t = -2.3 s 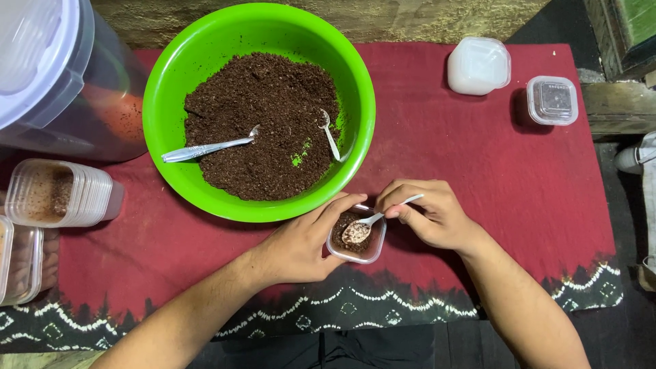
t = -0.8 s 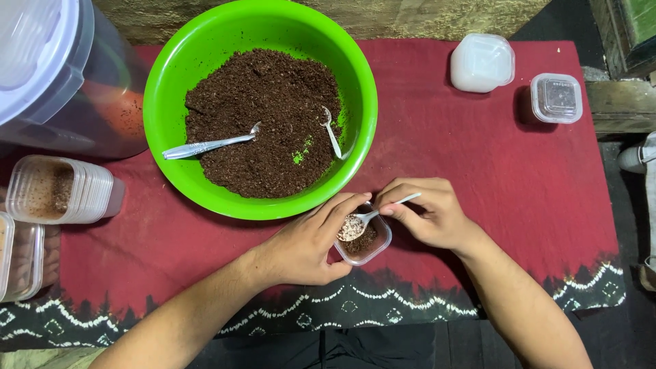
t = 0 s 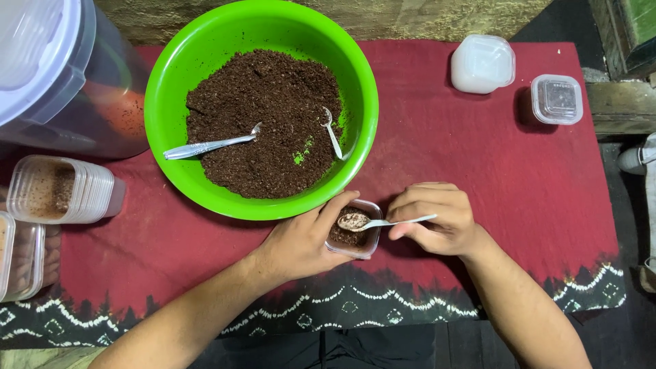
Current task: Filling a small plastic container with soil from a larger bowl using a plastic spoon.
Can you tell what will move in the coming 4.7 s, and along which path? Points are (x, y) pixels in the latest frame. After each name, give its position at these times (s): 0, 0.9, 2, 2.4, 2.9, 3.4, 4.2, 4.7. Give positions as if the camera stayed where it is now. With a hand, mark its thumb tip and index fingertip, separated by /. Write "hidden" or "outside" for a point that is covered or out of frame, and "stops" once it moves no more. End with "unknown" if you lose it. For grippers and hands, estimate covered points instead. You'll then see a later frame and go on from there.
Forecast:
long white plastic spoon: (381, 222) (378, 235) (384, 235) (378, 238) (370, 237) (371, 237) (379, 224) (377, 210)
left hand: (361, 253)/(358, 188) (367, 247)/(358, 187) (361, 248)/(355, 181) (361, 250)/(355, 180) (360, 247)/(353, 182) (358, 249)/(354, 182) (351, 246)/(360, 178) (343, 247)/(356, 185)
right hand: (387, 229)/(391, 227) (383, 250)/(387, 246) (380, 251)/(387, 247) (374, 257)/(383, 251) (365, 253)/(377, 253) (369, 254)/(377, 251) (388, 229)/(386, 230) (387, 205)/(390, 217)

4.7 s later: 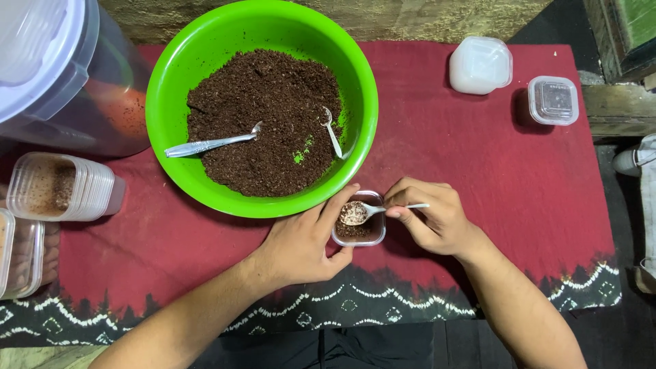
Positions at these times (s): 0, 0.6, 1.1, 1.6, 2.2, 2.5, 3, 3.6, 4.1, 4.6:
small clear plastic container with soil: (359, 218) (355, 228) (356, 231) (359, 232) (356, 239) (353, 239) (354, 236) (354, 233) stops
left hand: (345, 246)/(358, 185) (350, 258)/(352, 185) (359, 260)/(354, 184) (352, 266)/(359, 195) (342, 268)/(363, 201) (347, 265)/(358, 194) (346, 256)/(353, 190) (355, 262)/(352, 190) (354, 252)/(347, 188) (340, 258)/(352, 189)
right hand: (389, 204)/(391, 216) (388, 206)/(388, 217) (398, 201)/(401, 212) (400, 204)/(400, 213) (403, 209)/(402, 215) (393, 212)/(394, 218) (396, 209)/(396, 215) (388, 211)/(389, 218) (392, 207)/(392, 212) (393, 205)/(393, 211)

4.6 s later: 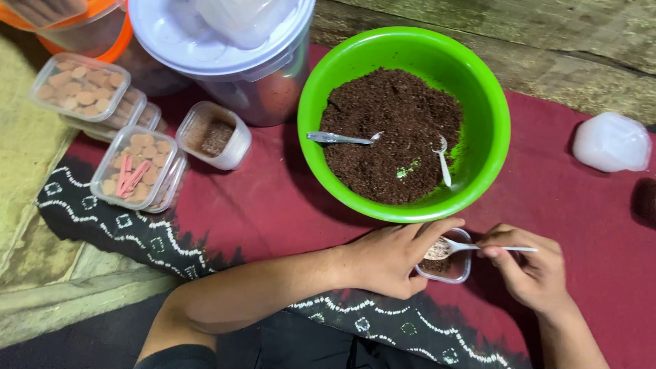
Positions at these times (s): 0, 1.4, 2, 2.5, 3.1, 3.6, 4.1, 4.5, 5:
small clear plastic container with soil: (445, 256) (382, 137) (359, 115) (361, 114) (357, 110) (398, 137) (424, 166) (439, 261) (470, 284)
long white plastic spoon: (474, 247) (566, 203) (496, 172) (443, 158) (454, 163) (506, 174) (557, 209) (519, 207) (512, 192)
large green bowl of soil: (404, 124) (404, 124) (404, 124) (404, 124) (406, 125) (455, 137) (512, 159) (513, 159) (509, 148)
left hand: (422, 280)/(460, 219) (391, 168)/(351, 109) (368, 143)/(331, 88) (374, 141)/(333, 84) (376, 137)/(332, 83) (405, 165)/(373, 104) (430, 201)/(408, 132) (451, 286)/(440, 211) (451, 307)/(490, 256)
right hand: (494, 247)/(488, 253) (608, 205)/(589, 206) (514, 185)/(511, 174) (456, 165)/(446, 163) (469, 164)/(462, 165) (528, 182)/(519, 177) (581, 204)/(576, 215) (529, 203)/(523, 211) (518, 188)/(517, 192)

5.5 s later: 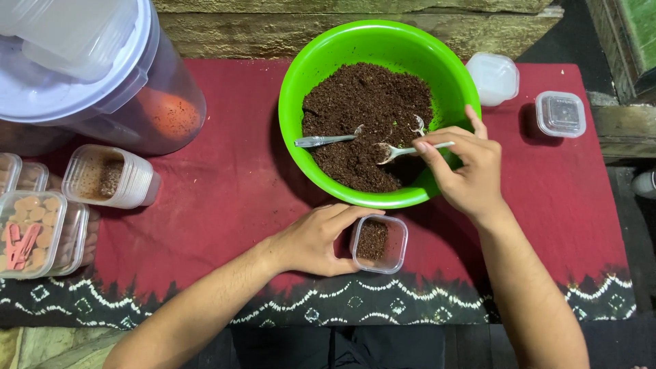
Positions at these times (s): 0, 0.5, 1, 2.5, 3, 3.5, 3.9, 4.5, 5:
small clear plastic container with soil: (378, 244) (375, 243) (377, 248) (346, 235) (348, 235) (351, 234) (347, 232) (317, 252) (312, 249)
long white plastic spoon: (412, 150) (434, 155) (449, 173) (363, 248) (366, 250) (370, 243) (368, 244) (339, 267) (340, 262)
left hand: (374, 269)/(384, 211) (368, 272)/(376, 214) (367, 284)/(377, 220) (331, 261)/(332, 222) (334, 256)/(336, 222) (343, 274)/(343, 219) (336, 267)/(334, 220) (307, 283)/(312, 215) (308, 273)/(296, 214)
right hand: (420, 144)/(418, 148) (457, 149)/(452, 153) (478, 169)/(473, 165) (373, 271)/(374, 264) (381, 270)/(377, 259) (384, 264)/(383, 250) (380, 264)/(379, 250) (354, 297)/(356, 280) (357, 287)/(355, 271)

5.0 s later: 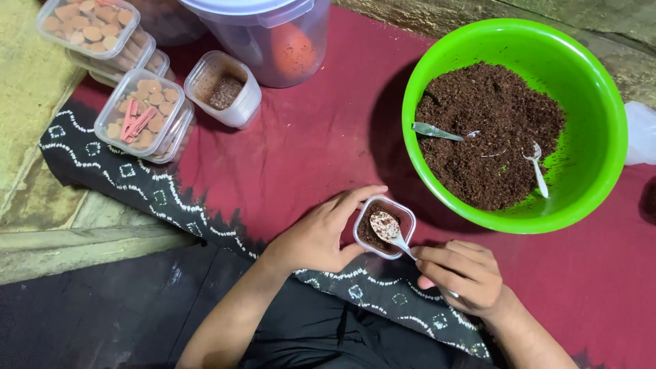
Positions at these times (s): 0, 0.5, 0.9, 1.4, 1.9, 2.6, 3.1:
left hand: (370, 249)/(383, 188) (382, 261)/(385, 189) (382, 268)/(383, 187) (378, 265)/(383, 190) (378, 265)/(382, 191) (376, 253)/(384, 193) (361, 249)/(385, 191)

